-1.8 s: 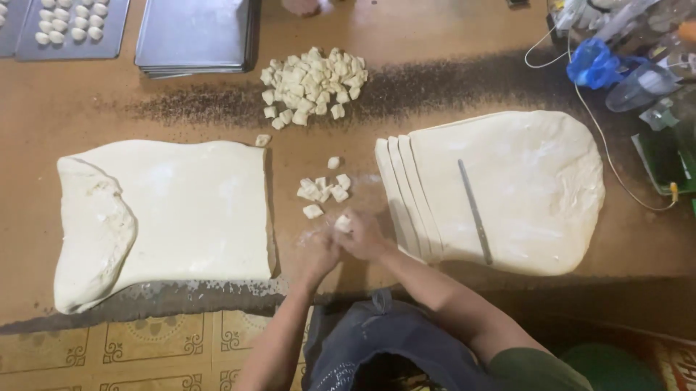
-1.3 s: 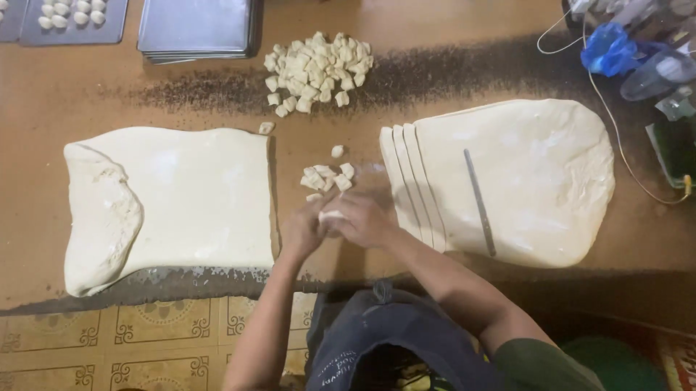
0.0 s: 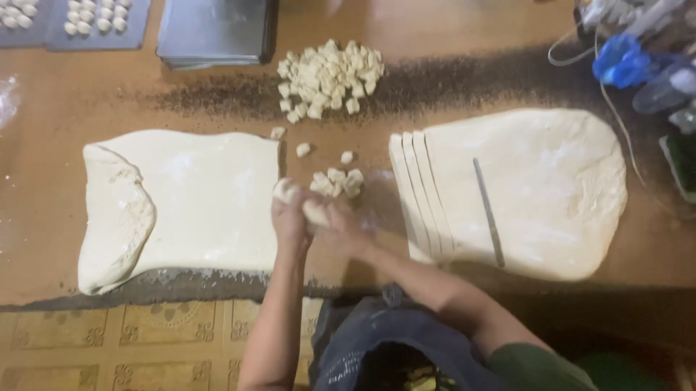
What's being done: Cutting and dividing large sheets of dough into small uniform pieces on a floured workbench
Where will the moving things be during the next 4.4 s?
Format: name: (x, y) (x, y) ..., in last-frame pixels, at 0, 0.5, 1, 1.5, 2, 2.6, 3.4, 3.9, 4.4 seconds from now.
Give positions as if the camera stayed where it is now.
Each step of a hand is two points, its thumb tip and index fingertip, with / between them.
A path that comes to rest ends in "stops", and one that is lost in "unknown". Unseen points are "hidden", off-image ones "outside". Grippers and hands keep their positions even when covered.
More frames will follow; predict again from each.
short dough strip: (304, 205) (335, 219) (340, 222) (377, 258) (372, 211) (372, 218) (357, 235) hidden hidden
bunch of small dough pieces: (337, 181) (337, 181) (337, 181) (337, 181) (337, 181) (337, 181) (337, 181) (335, 163) hidden
left hand: (308, 190)/(291, 182) (339, 229)/(344, 175) (352, 234)/(348, 217) (385, 262)/(390, 259) (373, 232)/(367, 234) (370, 232)/(372, 211) (351, 246)/(373, 238) (328, 172)/(308, 140) (361, 140)/(345, 111)
right hand: (319, 215)/(305, 200) (327, 231)/(324, 210) (356, 224)/(361, 192) (370, 215)/(377, 210) (364, 210)/(374, 211) (366, 222)/(369, 213) (357, 209)/(362, 211) (335, 179)/(343, 140) (349, 162)/(341, 142)

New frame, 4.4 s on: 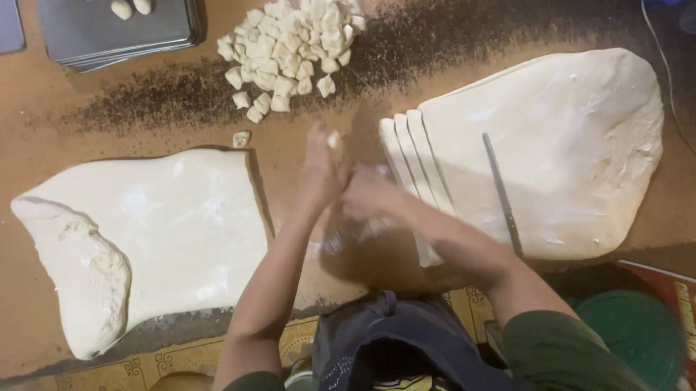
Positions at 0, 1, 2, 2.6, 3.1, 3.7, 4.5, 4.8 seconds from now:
long dough strip: (403, 176) (405, 275) (334, 274) (326, 300) (304, 281) (306, 277) (298, 281) (286, 272)
left hand: (350, 155)/(324, 121) (431, 253)/(430, 240) (355, 309)/(323, 272) (384, 328)/(390, 327) (356, 270)/(348, 274) (352, 263)/(353, 262) (345, 284)/(353, 270) (325, 259)/(322, 240)
right hand: (339, 187)/(326, 163) (409, 348)/(420, 318) (324, 358)/(321, 323) (370, 252)/(370, 236) (343, 263)/(349, 254) (344, 257)/(355, 244) (365, 255)/(355, 228) (321, 271)/(321, 272)

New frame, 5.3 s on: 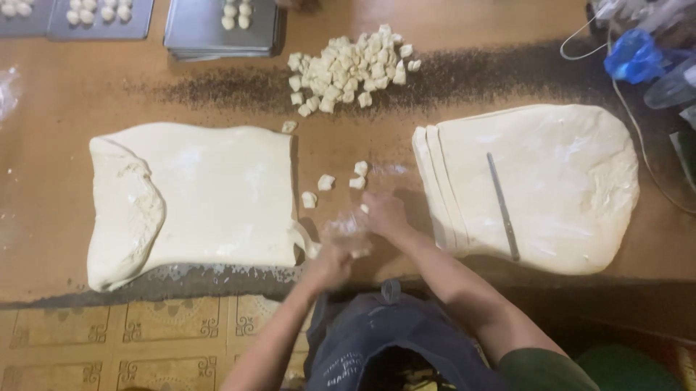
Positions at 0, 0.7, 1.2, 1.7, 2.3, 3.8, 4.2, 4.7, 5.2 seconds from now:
long dough strip: (310, 248) (303, 235) (302, 239) (324, 217) (338, 222) (357, 250) (333, 217) (336, 214) (353, 215)
left hand: (358, 255)/(373, 247) (349, 236)/(352, 243) (346, 234)/(342, 236) (327, 222)/(330, 197) (343, 228)/(344, 219) (362, 255)/(371, 249) (335, 221)/(339, 195) (333, 234)/(336, 187) (364, 222)/(363, 207)
right hand: (357, 213)/(368, 205) (353, 208)/(359, 195) (330, 214)/(347, 212) (334, 217)/(327, 213) (334, 227)/(331, 219) (356, 211)/(365, 208) (329, 220)/(325, 211) (335, 225)/(342, 216) (368, 216)/(361, 179)

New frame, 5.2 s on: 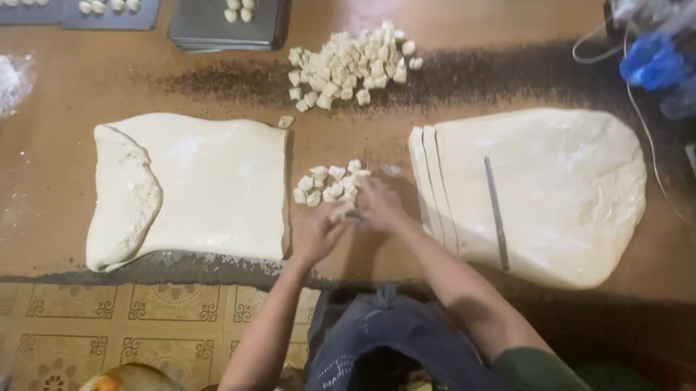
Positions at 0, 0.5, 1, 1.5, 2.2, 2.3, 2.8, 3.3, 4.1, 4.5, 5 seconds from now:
long dough strip: (338, 214) (368, 245) (347, 206) hidden hidden hidden hidden hidden hidden hidden hidden
long dough strip: (423, 185) (423, 185) (423, 185) (423, 185) (423, 185) (423, 185) (436, 235) (335, 238) (320, 237) (315, 243) (307, 241)
left hand: (348, 222)/(349, 206) (379, 250)/(375, 253) (342, 213)/(345, 208) (325, 205)/(316, 182) (342, 221)/(350, 207) (344, 227)/(346, 212) (433, 245)/(431, 237) (383, 272)/(386, 237) (369, 232)/(362, 236) (355, 247)/(360, 195) (349, 228)/(354, 198)
right hand: (354, 215)/(350, 178) (355, 211)/(367, 210) (339, 206)/(347, 204) (342, 206)/(348, 160) (366, 155)/(369, 153) (393, 127)/(406, 117) (434, 218)/(458, 212) (360, 242)/(358, 229) (358, 214)/(369, 215) (351, 239)/(359, 231) (355, 219)/(364, 194)

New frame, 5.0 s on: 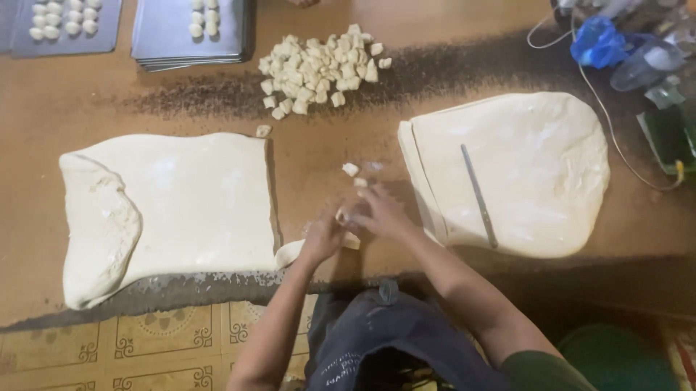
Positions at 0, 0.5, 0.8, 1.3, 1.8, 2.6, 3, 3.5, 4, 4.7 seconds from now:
long dough strip: (302, 248) (312, 239) (301, 247) (311, 246) (291, 249) (292, 250) (296, 250) (290, 249) (312, 223) (330, 233)
left hand: (344, 229)/(346, 198) (366, 239)/(375, 228) (342, 225)/(341, 190) (356, 235)/(354, 237) (348, 228)/(336, 219) (328, 243)/(325, 188) (346, 245)/(353, 239) (331, 233)/(329, 239) (310, 228)/(312, 212) (329, 239)/(329, 202)
right hand: (349, 219)/(354, 194) (374, 204)/(383, 203) (344, 216)/(343, 215) (342, 226)/(345, 219) (361, 226)/(349, 189) (328, 236)/(334, 227) (338, 214)/(349, 197) (318, 213)/(332, 208) (314, 226)/(311, 219) (318, 242)/(330, 237)

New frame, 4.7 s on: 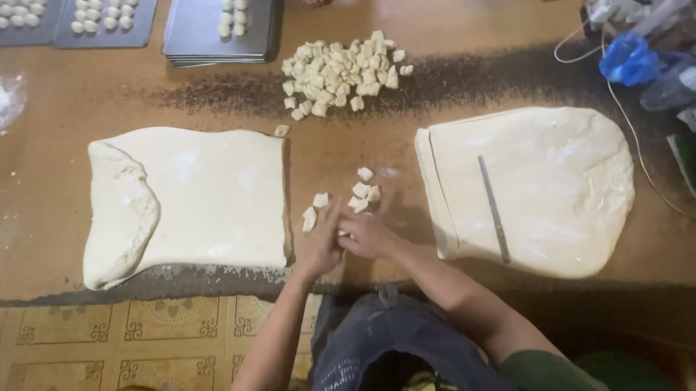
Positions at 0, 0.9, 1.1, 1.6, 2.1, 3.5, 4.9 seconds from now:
long dough strip: (341, 232) (352, 226) (344, 219) (360, 246) (357, 212) (372, 244) hidden
left hand: (340, 238)/(343, 202) (353, 239)/(350, 246) (358, 232)/(360, 221) (368, 250)/(373, 246) (353, 230)/(349, 227) (379, 250)/(388, 243) (401, 235)/(395, 217)
right hand: (330, 240)/(342, 237) (347, 203)/(361, 201) (347, 222)/(360, 186) (355, 211)/(371, 208) (344, 212)/(356, 211) (357, 206)/(368, 199) (399, 176)/(404, 172)

